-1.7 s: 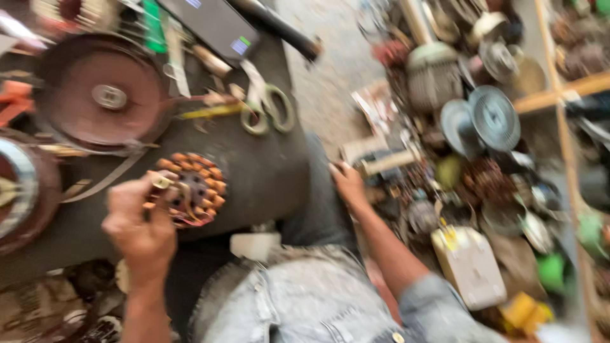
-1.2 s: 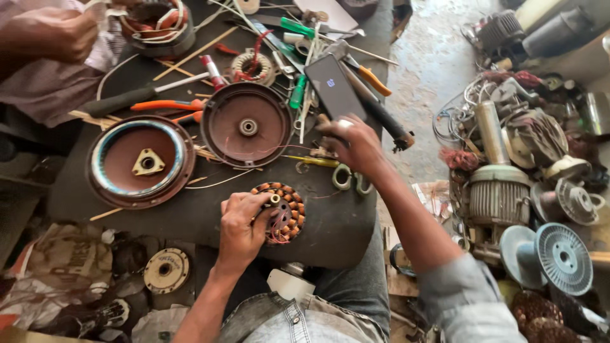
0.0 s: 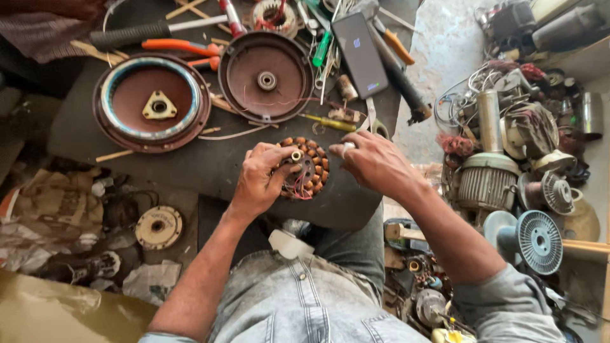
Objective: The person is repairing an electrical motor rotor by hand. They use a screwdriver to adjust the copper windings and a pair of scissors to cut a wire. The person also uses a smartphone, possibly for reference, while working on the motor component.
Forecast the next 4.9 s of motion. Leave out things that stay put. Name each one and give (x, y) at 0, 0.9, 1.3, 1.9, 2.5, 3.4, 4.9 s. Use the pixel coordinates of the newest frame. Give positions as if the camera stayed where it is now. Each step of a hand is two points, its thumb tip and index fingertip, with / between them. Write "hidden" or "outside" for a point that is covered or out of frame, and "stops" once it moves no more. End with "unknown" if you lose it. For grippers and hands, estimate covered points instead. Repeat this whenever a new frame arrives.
left hand: (293, 167)/(294, 151) (306, 159)/(305, 149) (303, 161)/(303, 161) (302, 166)/(307, 148) (306, 162)/(314, 143) (299, 154)/(308, 140) (299, 158)/(308, 147)
right hand: (343, 165)/(331, 149) (321, 157)/(310, 149) (331, 159)/(306, 151) (354, 149)/(332, 137) (339, 148)/(330, 138) (323, 151)/(314, 137) (337, 158)/(316, 149)

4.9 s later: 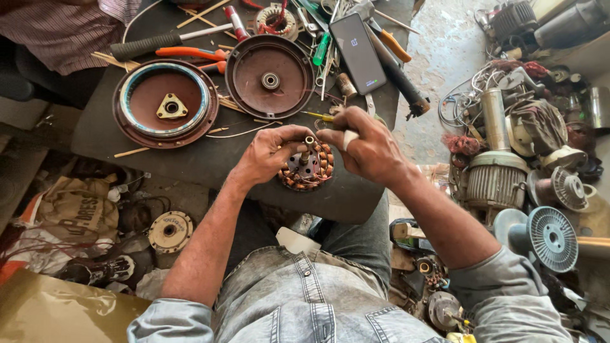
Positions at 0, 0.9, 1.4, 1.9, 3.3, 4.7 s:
left hand: (303, 146)/(311, 136) (303, 149)/(314, 137) (303, 154)/(318, 142) (302, 151)/(315, 141) (301, 147)/(310, 137) (299, 147)/(301, 148)
right hand: (340, 145)/(319, 134) (338, 132)/(320, 121) (327, 132)/(317, 128) (341, 125)/(330, 119) (326, 138)/(310, 136) (290, 134)/(299, 133)

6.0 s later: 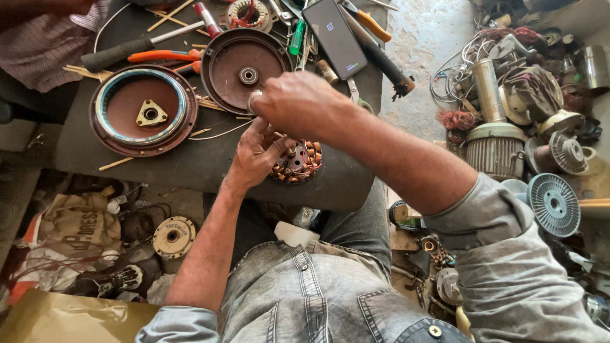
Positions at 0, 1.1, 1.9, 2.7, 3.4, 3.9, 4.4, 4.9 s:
copper-wound motor rotor with shaft: (295, 158) (293, 155) (283, 148) (285, 147) (280, 148) (276, 149) stops
left hand: (287, 140)/(286, 122) (279, 129)/(284, 121) (264, 102)/(272, 98) (271, 103)/(276, 102) (263, 103)/(251, 86) (260, 105)/(259, 88) (263, 106)/(265, 91) (267, 109)/(268, 94)
right hand: (274, 116)/(274, 109) (282, 114)/(281, 108) (258, 92)/(264, 82) (266, 82)/(265, 81) (260, 94)/(265, 94) (308, 104)/(298, 98) (319, 119)/(320, 111) (339, 121)/(316, 104)

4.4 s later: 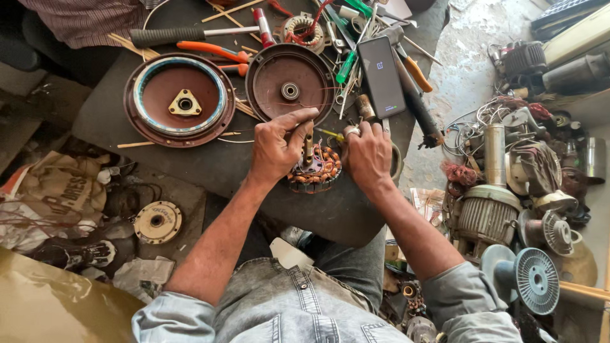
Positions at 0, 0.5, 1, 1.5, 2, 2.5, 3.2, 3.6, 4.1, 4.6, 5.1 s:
copper-wound motor rotor with shaft: (314, 168) (313, 169) (312, 170) (313, 171) (313, 177) (315, 179) (312, 175) (314, 174) (315, 175) (318, 173) (324, 176)
small yellow screwdriver: (334, 135) (341, 137) (336, 167) (336, 169) (341, 169) (334, 174) (348, 145) stops
left hand: (309, 123)/(313, 110) (312, 126)/(316, 113) (313, 125)/(317, 112) (315, 129)/(318, 115) (318, 153)/(327, 140) (312, 160)/(325, 150) (309, 168)/(328, 158) (319, 179)/(336, 171) stops
right hand: (346, 143)/(348, 136) (367, 150)/(350, 130) (355, 179)/(333, 157) (346, 170)/(336, 159) (347, 173)/(339, 162) (345, 176)/(336, 168) (336, 180)/(341, 163) (327, 180)/(335, 160) (328, 182)/(336, 159) (322, 183)/(335, 165) (339, 179)/(339, 161)

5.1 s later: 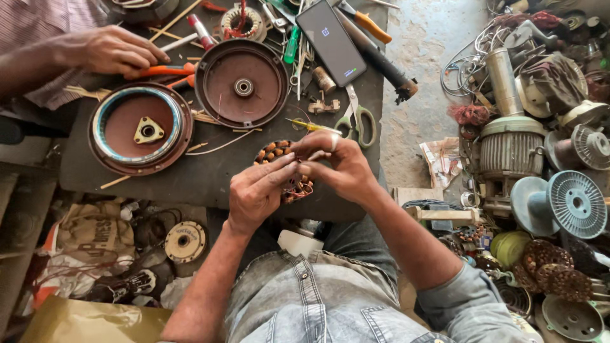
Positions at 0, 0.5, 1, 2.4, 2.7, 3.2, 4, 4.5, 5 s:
copper-wound motor rotor with shaft: (285, 171) (281, 175) (279, 174) (280, 177) (274, 173) stops
left hand: (282, 173)/(293, 165) (288, 170)/(286, 159) (288, 169)/(288, 159) (285, 175)/(285, 166) (289, 179)/(274, 170) (290, 194)/(286, 186) stops
right hand: (302, 170)/(297, 151) (295, 161)/(295, 156) (297, 173)/(294, 156) (305, 181)/(301, 169) (308, 180)/(305, 163) (305, 183)/(303, 177) (299, 187)/(296, 181) (307, 191)/(291, 185) (309, 189)/(290, 180)

